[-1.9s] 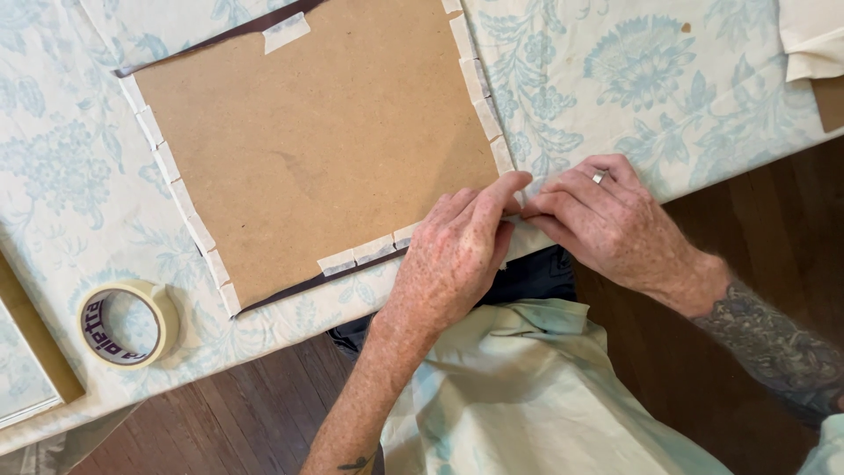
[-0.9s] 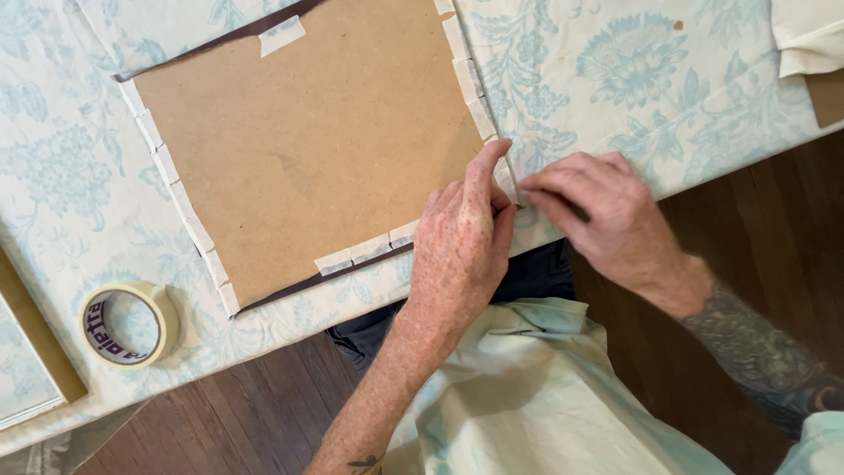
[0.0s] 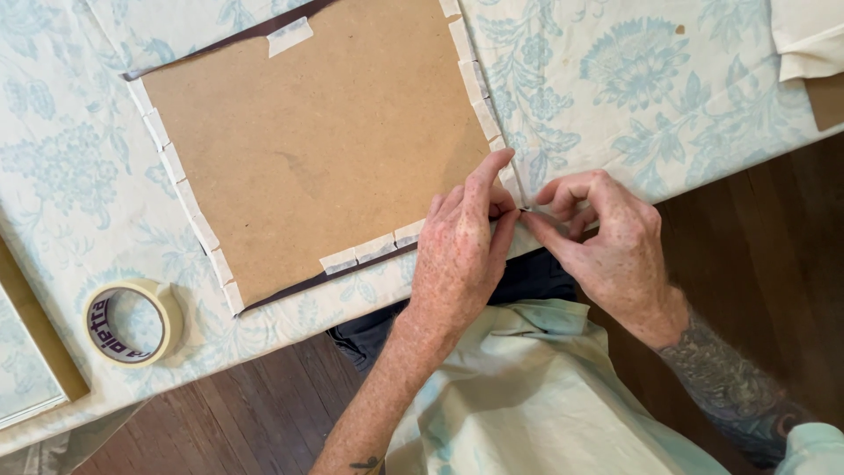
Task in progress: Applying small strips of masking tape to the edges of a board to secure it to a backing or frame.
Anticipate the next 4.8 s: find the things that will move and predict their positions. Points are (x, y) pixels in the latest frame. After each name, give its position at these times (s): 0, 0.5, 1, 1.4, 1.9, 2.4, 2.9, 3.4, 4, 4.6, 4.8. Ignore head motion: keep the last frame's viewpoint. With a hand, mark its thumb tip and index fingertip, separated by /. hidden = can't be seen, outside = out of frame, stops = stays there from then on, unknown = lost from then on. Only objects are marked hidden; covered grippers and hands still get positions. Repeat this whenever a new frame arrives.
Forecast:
small strip of masking tape: (522, 210) (520, 214) (520, 215) (521, 216) (519, 216) (518, 212) (524, 213) (521, 210) (516, 194) (527, 243) (506, 240)
left hand: (505, 215)/(509, 158) (506, 218)/(509, 165) (510, 221)/(512, 167) (514, 223)/(516, 171) (512, 222)/(515, 172) (507, 217)/(511, 165) (513, 243)/(515, 216) (517, 235)/(495, 200) (517, 234)/(500, 198) (506, 256)/(491, 205) (513, 248)/(489, 241)
right hand: (527, 213)/(563, 216) (527, 215)/(572, 224) (530, 217)/(570, 222) (536, 218)/(563, 225) (531, 214)/(560, 223) (535, 205)/(561, 216) (534, 208)/(532, 197) (528, 208)/(537, 196) (515, 187)/(519, 183) (535, 243)/(545, 232) (518, 240)/(528, 230)

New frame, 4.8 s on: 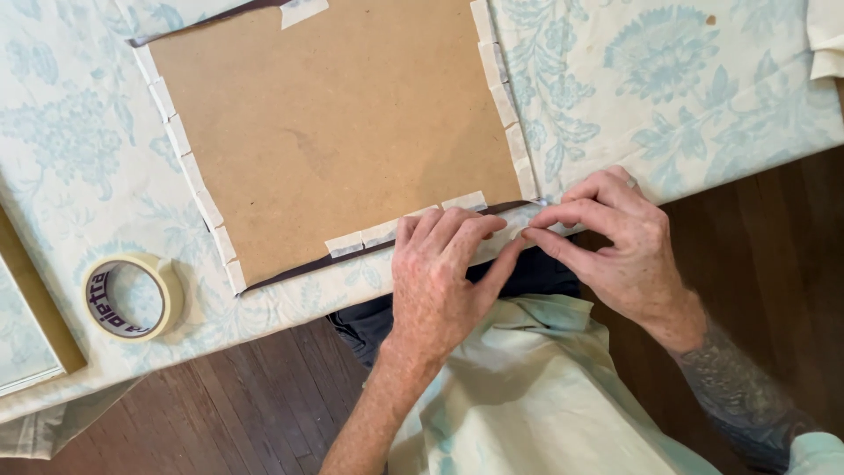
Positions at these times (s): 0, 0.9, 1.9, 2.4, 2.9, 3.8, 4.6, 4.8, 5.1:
small strip of masking tape: (516, 227) (506, 205) (495, 203) (495, 202) (498, 200) (505, 201) stops
left hand: (523, 236)/(499, 227) (500, 208)/(486, 214) (489, 196)/(481, 202) (491, 197)/(484, 198) (498, 200)/(483, 206) (481, 203)/(482, 205) (478, 226)/(484, 199) (497, 214)/(488, 195) (484, 203)/(485, 199)
right hand: (527, 228)/(539, 219) (514, 201)/(519, 198) (503, 202)/(520, 193) (502, 201)/(520, 192) (501, 200)/(517, 189) (539, 205)/(513, 193) (517, 206)/(523, 199) (517, 209)/(505, 190) (513, 217)/(512, 200)

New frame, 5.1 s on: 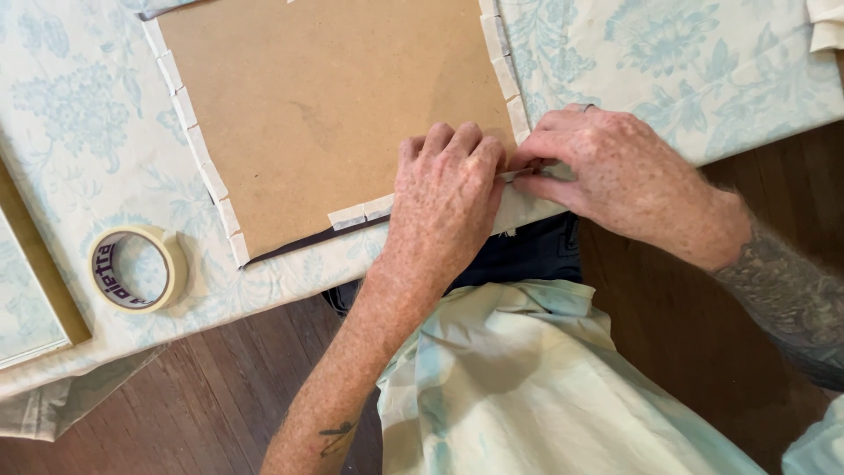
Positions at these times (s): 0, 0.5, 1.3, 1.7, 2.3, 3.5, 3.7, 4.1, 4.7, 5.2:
left hand: (489, 175)/(491, 169) (492, 173)/(491, 169) (482, 172)/(495, 157) (495, 175)/(483, 158) (488, 165)/(481, 174) (462, 168)/(485, 177) (499, 171)/(480, 181) (486, 168)/(476, 176) (485, 164)/(472, 164) (489, 168)/(479, 160)
right hand: (519, 187)/(517, 171) (518, 178)/(521, 162) (515, 179)/(524, 160) (510, 178)/(519, 162) (501, 178)/(509, 159) (507, 176)/(523, 162) (506, 177)/(510, 158) (504, 175)/(521, 165) (505, 170)/(520, 164) (497, 170)/(523, 161)

